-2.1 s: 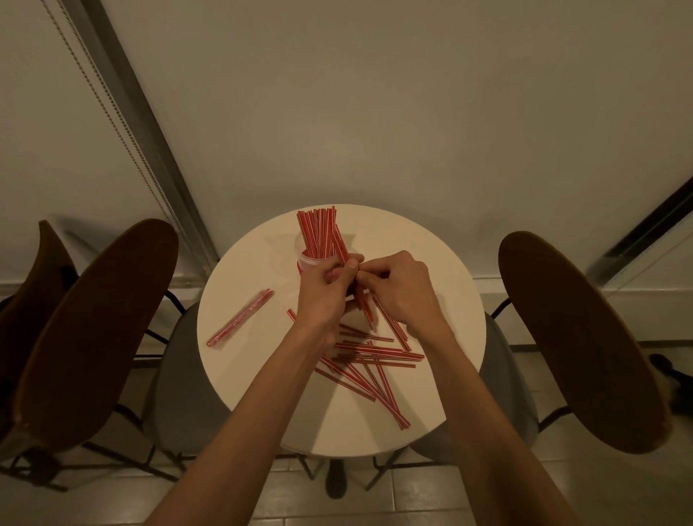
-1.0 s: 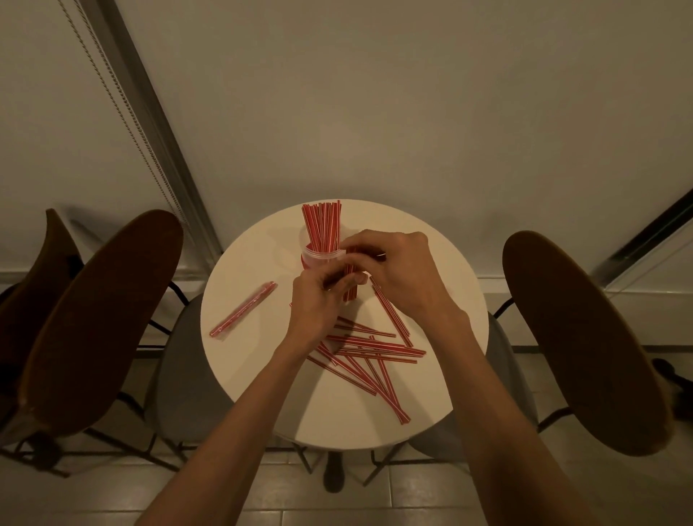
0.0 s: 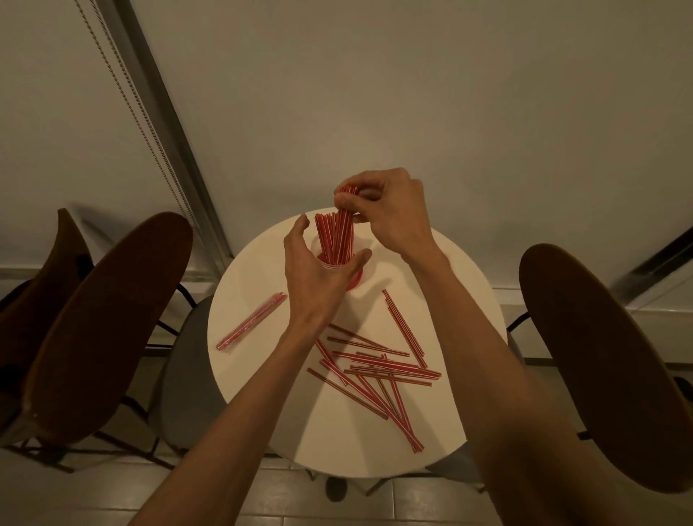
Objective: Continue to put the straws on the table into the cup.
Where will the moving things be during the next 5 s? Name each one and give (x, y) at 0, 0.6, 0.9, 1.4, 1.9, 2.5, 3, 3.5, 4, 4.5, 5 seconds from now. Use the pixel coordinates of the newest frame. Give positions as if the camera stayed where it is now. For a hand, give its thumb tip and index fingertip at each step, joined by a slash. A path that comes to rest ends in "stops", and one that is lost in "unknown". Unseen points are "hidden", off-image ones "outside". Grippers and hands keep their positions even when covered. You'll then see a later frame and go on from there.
bunch of red striped straws: (345, 224) (340, 239) hidden hidden hidden hidden hidden hidden hidden hidden hidden
bunch of red striped straws: (405, 328) (405, 328) (405, 328) (405, 328) (393, 314) (374, 309) (333, 332) (333, 333) (359, 326) (365, 324) (349, 300)
left hand: (369, 249)/(305, 217) (362, 260)/(316, 232) (357, 256)/(302, 221) (387, 317)/(383, 309) (381, 314)/(381, 309) (367, 289)/(378, 293) (330, 312)/(336, 315) (333, 318)/(337, 322) (353, 313)/(357, 312) (356, 307)/(368, 311) (344, 280)/(353, 275)
right hand: (341, 197)/(341, 193) (323, 224)/(321, 211) (363, 199)/(360, 199) (398, 316)/(422, 309) (396, 318)/(414, 311) (372, 307)/(378, 304) (364, 368)/(375, 329) (382, 326)/(377, 328) (378, 304)/(378, 300) (364, 315)/(371, 315) (351, 284)/(357, 278)

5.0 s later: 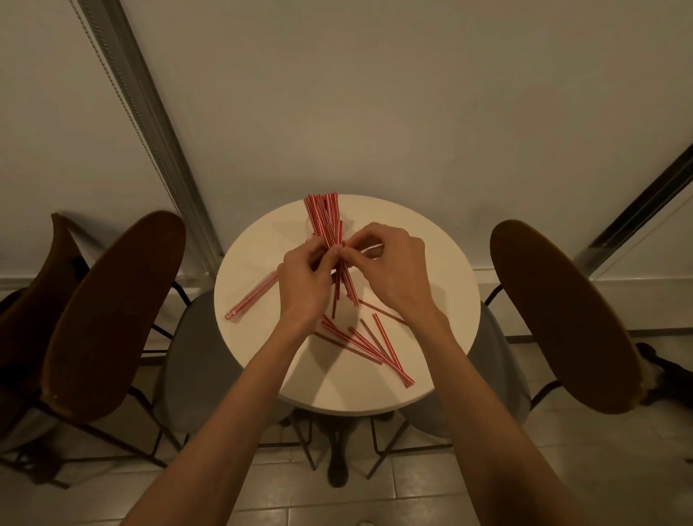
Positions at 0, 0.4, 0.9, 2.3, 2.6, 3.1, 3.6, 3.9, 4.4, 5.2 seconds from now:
bunch of red striped straws: (341, 264) (339, 256) (340, 247) (346, 263) (346, 260) (351, 265) (350, 262) (351, 260) (345, 221) (320, 211)
left hand: (335, 246)/(343, 243) (339, 251)/(342, 236) (343, 251)/(345, 240) (345, 257)/(351, 247) (346, 250)/(349, 239) (348, 257)/(355, 249) (349, 257)/(360, 252) (348, 256)/(358, 249) (342, 214)/(349, 213) (352, 232)/(302, 211)
right hand: (343, 247)/(347, 243) (349, 232)/(342, 216) (350, 230)/(334, 189) (358, 233)/(347, 216) (361, 246)/(361, 240) (361, 240)/(362, 241) (347, 239)/(348, 231) (347, 237)/(348, 230) (340, 192)/(337, 189) (312, 190)/(310, 187)

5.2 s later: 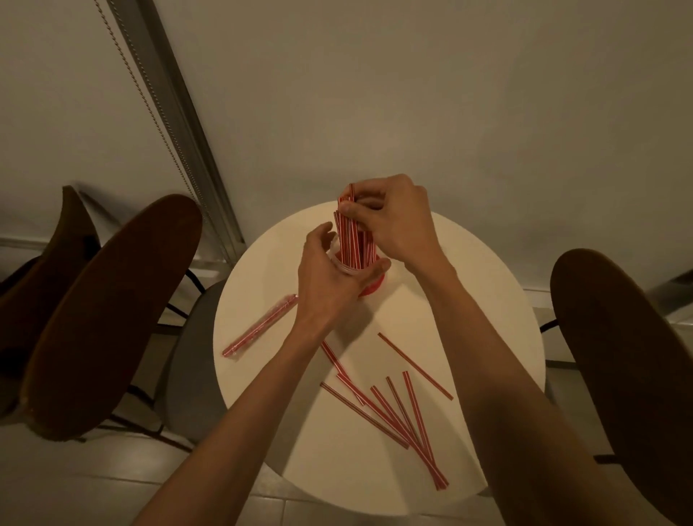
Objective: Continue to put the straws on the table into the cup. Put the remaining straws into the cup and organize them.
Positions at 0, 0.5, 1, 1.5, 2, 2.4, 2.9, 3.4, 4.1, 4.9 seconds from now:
bunch of red striped straws: (396, 421) (396, 421) (396, 421) (396, 421) (396, 421) (396, 421) (396, 421) (323, 345) (317, 374) (331, 379)
left hand: (390, 263)/(331, 224) (389, 267)/(332, 226) (367, 320)/(359, 309) (377, 333)/(379, 328) (363, 311)/(362, 304) (296, 304)/(315, 307) (287, 319)/(301, 325) (300, 317)/(324, 318) (307, 338)/(329, 346) (322, 340)/(345, 347)
right hand: (345, 204)/(344, 198) (340, 224)/(353, 201) (394, 306)/(400, 304) (416, 351)/(426, 347) (406, 329)/(400, 331) (326, 330)/(333, 328) (340, 344)/(340, 337) (320, 321)/(323, 319) (364, 393)/(387, 371) (394, 398)/(393, 379)

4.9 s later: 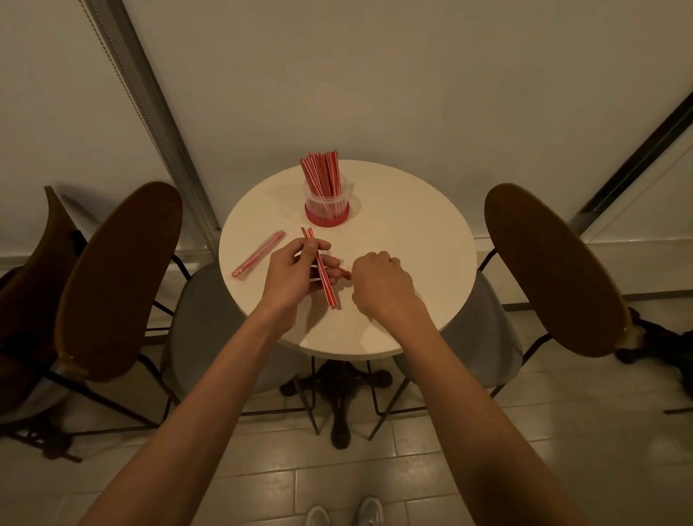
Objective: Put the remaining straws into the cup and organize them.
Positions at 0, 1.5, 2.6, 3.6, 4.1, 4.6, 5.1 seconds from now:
bunch of red striped straws: (322, 269) (321, 231) (309, 234) (317, 235) (311, 221) (324, 229) (339, 153)
left hand: (310, 242)/(328, 249) (319, 211)/(334, 209) (306, 224)/(318, 233) (311, 222)/(329, 220) (309, 208)/(329, 212) (325, 218)/(342, 239) (342, 198)/(294, 188)
right hand: (370, 283)/(368, 275) (337, 222)/(330, 216) (349, 259)/(362, 256) (322, 228)/(320, 230) (326, 193)/(333, 198) (317, 200)/(322, 214) (342, 130)/(339, 136)

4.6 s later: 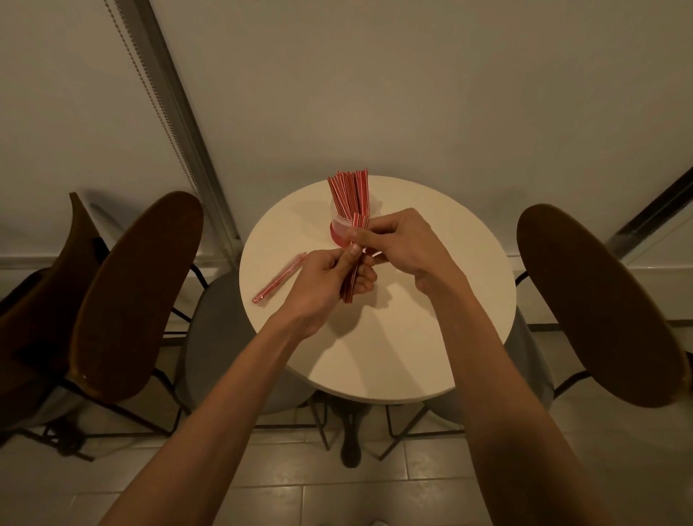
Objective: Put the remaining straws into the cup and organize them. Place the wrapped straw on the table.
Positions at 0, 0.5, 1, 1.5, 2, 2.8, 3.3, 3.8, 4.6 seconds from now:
bunch of red striped straws: (353, 259) (374, 179) (353, 188) (345, 202) hidden hidden hidden hidden hidden
left hand: (355, 246)/(371, 268) (374, 226)/(321, 210) (389, 224)/(336, 194) (377, 230)/(342, 204) (378, 220)/(340, 200) (376, 226)/(341, 199) (380, 227)/(341, 198) (332, 208)/(332, 196) (355, 182)/(349, 173)
right hand: (347, 228)/(351, 242) (377, 153)/(374, 158) (347, 168)/(347, 172) (330, 197)/(347, 198) (351, 147)/(359, 152) (323, 169)/(340, 183) (333, 148)/(340, 168) (387, 195)/(379, 194) (397, 183)/(390, 178)

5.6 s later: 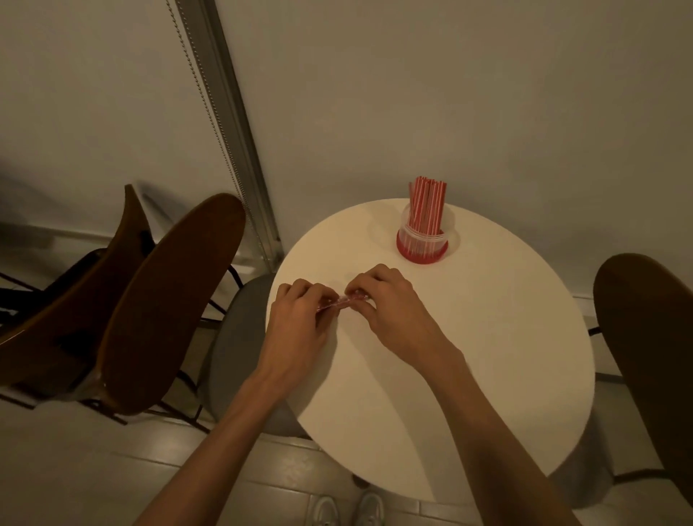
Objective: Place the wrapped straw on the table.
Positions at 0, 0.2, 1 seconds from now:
plastic-wrapped red straw: (340, 302) (377, 297) (422, 272)
left hand: (332, 308)/(333, 297) (369, 301)/(366, 295) (394, 273)/(397, 262)
right hand: (351, 300)/(349, 292) (393, 296)/(390, 291) (453, 278)/(451, 268)

